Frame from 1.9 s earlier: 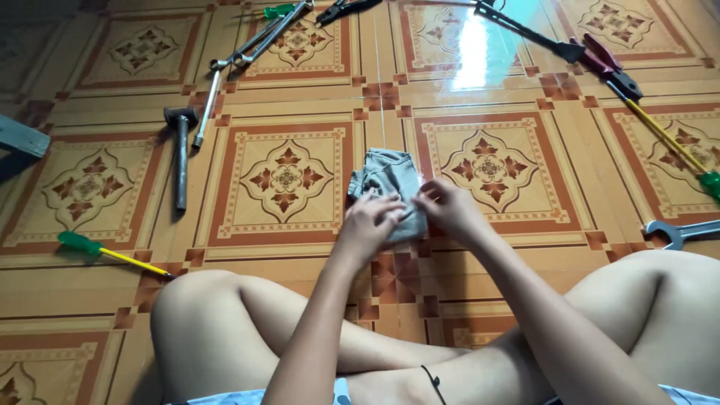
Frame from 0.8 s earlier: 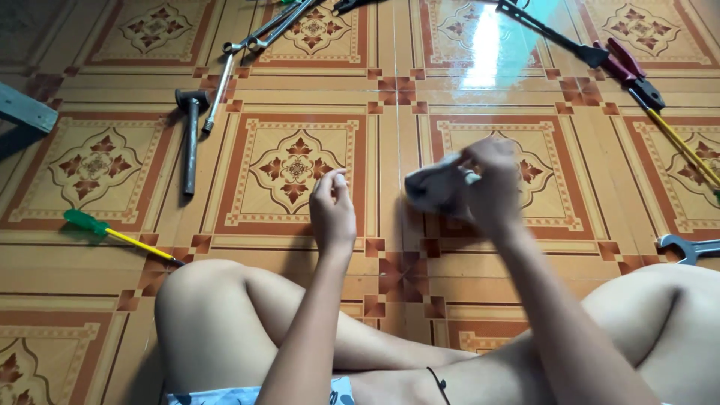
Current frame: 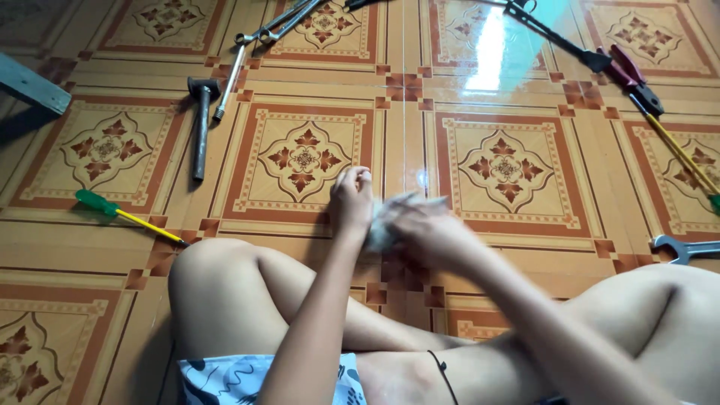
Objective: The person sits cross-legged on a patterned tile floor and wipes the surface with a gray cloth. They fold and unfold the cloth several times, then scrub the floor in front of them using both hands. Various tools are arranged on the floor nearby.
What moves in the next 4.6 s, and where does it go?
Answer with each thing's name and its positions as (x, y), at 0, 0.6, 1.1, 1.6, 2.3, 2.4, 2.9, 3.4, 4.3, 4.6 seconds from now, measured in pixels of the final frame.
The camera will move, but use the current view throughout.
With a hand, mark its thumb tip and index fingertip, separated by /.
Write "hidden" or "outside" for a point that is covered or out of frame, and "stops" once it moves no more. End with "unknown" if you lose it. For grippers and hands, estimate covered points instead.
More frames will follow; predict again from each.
gray striped cloth: (396, 220) (453, 197) (456, 184) (435, 180) (437, 199) (442, 204) (433, 176) (444, 160) (431, 196) (446, 181)
left hand: (363, 173)/(363, 173) (416, 178)/(421, 173) (395, 199)/(395, 191) (278, 177)/(298, 188) (373, 205)/(363, 193) (379, 216)/(362, 209) (349, 169)/(332, 170) (320, 136)/(262, 96) (357, 183)/(324, 154) (356, 170)/(347, 178)
right hand: (407, 234)/(385, 218) (498, 146)/(497, 144) (446, 227)/(447, 203) (578, 163)/(580, 158) (489, 207)/(491, 186) (505, 214)/(499, 190) (521, 186)/(518, 173) (511, 154)/(558, 100) (522, 160)/(560, 140) (538, 161)/(538, 162)

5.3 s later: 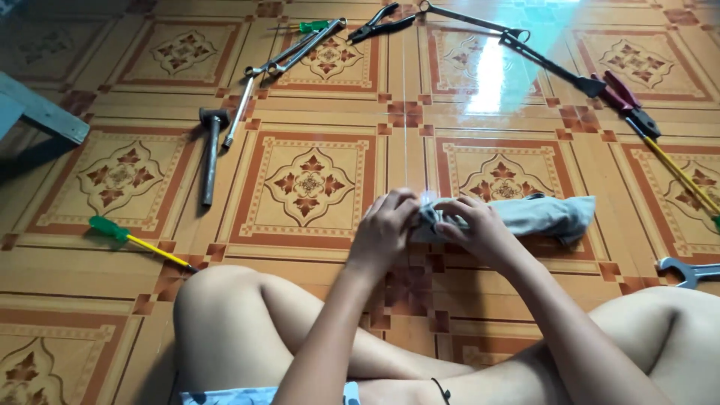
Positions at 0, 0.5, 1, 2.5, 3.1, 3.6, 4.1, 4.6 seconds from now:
gray striped cloth: (506, 217) (458, 181) (438, 1) (469, 5) (443, 111) (438, 147) (418, 184) (416, 184)
left hand: (413, 216)/(414, 206) (439, 157)/(419, 133) outside outside (349, 28)/(347, 43) (392, 106)/(386, 113) (432, 235)/(434, 222) (436, 240)/(424, 234)
right hand: (439, 229)/(441, 208) (502, 117)/(493, 109) outside outside (578, 15)/(575, 32) (501, 112)/(495, 116) (436, 215)/(433, 222) (456, 202)/(450, 211)

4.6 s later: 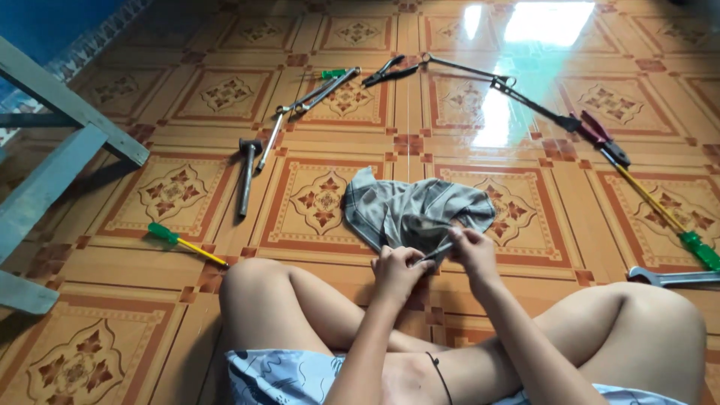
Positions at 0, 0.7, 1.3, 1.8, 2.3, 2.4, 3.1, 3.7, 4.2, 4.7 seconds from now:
left hand: (434, 266)/(423, 260) (418, 247)/(414, 231) (414, 248)/(415, 233) (397, 245)/(390, 222) (386, 256)/(389, 247) (382, 256)/(385, 242) (440, 265)/(447, 240) (397, 253)/(406, 243) (366, 223)/(363, 214) (384, 230)/(384, 216)
right hand: (452, 231)/(447, 240) (425, 248)/(430, 242) (422, 259)/(418, 241) (419, 261)/(417, 253) (465, 227)/(459, 222) (476, 223)/(471, 217) (466, 271)/(454, 264) (470, 284)/(462, 286) (489, 228)/(485, 217) (505, 218)/(504, 208)

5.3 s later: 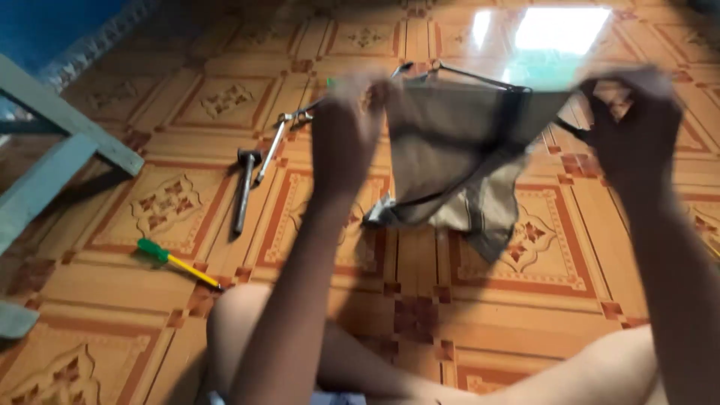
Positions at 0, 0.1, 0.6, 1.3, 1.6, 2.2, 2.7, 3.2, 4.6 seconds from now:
gray striped cloth: (461, 158) (471, 123) (433, 209) (411, 235) (407, 236) (412, 240) (426, 245) (435, 251) (437, 53)
left hand: (392, 90)/(387, 84) (380, 29)/(366, 33) (403, 185)/(397, 190) (423, 265)/(421, 264) (421, 264)/(421, 261) (405, 260)/(401, 247) (418, 254)/(422, 231) (430, 252)/(413, 215) outside
right hand: (601, 97)/(602, 88) (624, 59)/(623, 49) (488, 198)/(489, 201) (429, 274)/(434, 271) (442, 272)/(445, 264) (454, 276)/(452, 266) (470, 261)/(467, 241) (471, 234)/(467, 232) outside

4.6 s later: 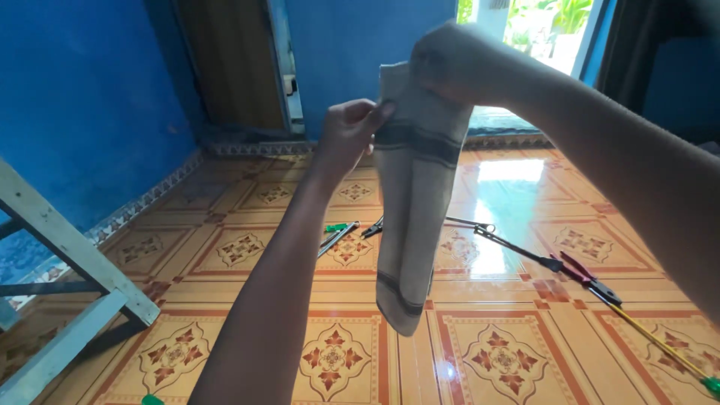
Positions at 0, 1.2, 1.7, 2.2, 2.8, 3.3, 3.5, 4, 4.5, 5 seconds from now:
gray striped cloth: (419, 191) (428, 378) (456, 384) (446, 389) (452, 384) (450, 383) (449, 386) (423, 342) (431, 338) (430, 305)
left hand: (390, 106)/(387, 118) (386, 401)/(367, 378) (423, 399)/(397, 340) (415, 369)/(382, 332) (366, 370)/(336, 337) (364, 379)/(336, 355) (356, 390)/(322, 366) (335, 327)/(322, 316) outside/(434, 394) (498, 327)/(510, 278)
right hand: (421, 76)/(420, 81) (527, 368)/(533, 364) (521, 373)/(531, 350) (470, 366)/(487, 330) (534, 383)/(559, 354) (554, 388)/(560, 363) (554, 389)/(554, 362) (541, 348)/(544, 335) (525, 337)/(522, 327) (472, 340)/(448, 346)

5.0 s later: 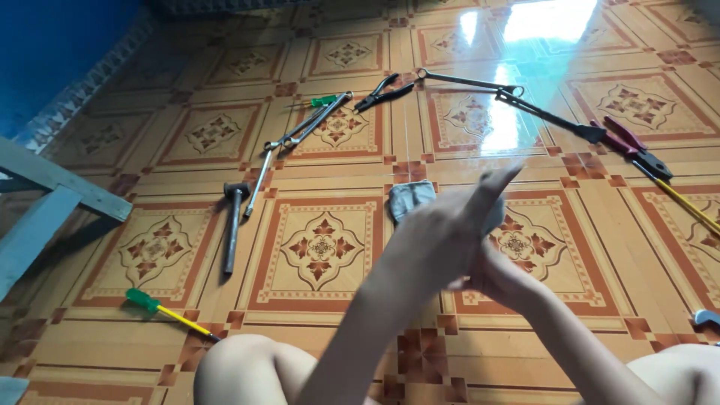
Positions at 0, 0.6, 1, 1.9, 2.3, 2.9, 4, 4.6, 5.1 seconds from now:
gray striped cloth: (419, 200) (489, 226) (406, 237) (477, 252) (432, 260) (471, 139) (554, 195) (461, 262) (426, 270)
left hand: (493, 217)/(513, 159) (419, 261)/(443, 250) (358, 160)/(354, 156) (390, 301)/(395, 293) (336, 284)/(338, 277) outside (560, 188)/(551, 182) (332, 275)/(348, 273) (353, 291)/(335, 250)
right hand: (463, 235)/(438, 242) (616, 189)/(577, 185) (601, 180)/(577, 181) (621, 222)/(562, 213) (451, 249)/(462, 225) (493, 224)/(460, 239) (474, 211)/(442, 199) (587, 218)/(576, 218) (504, 252)/(512, 234)

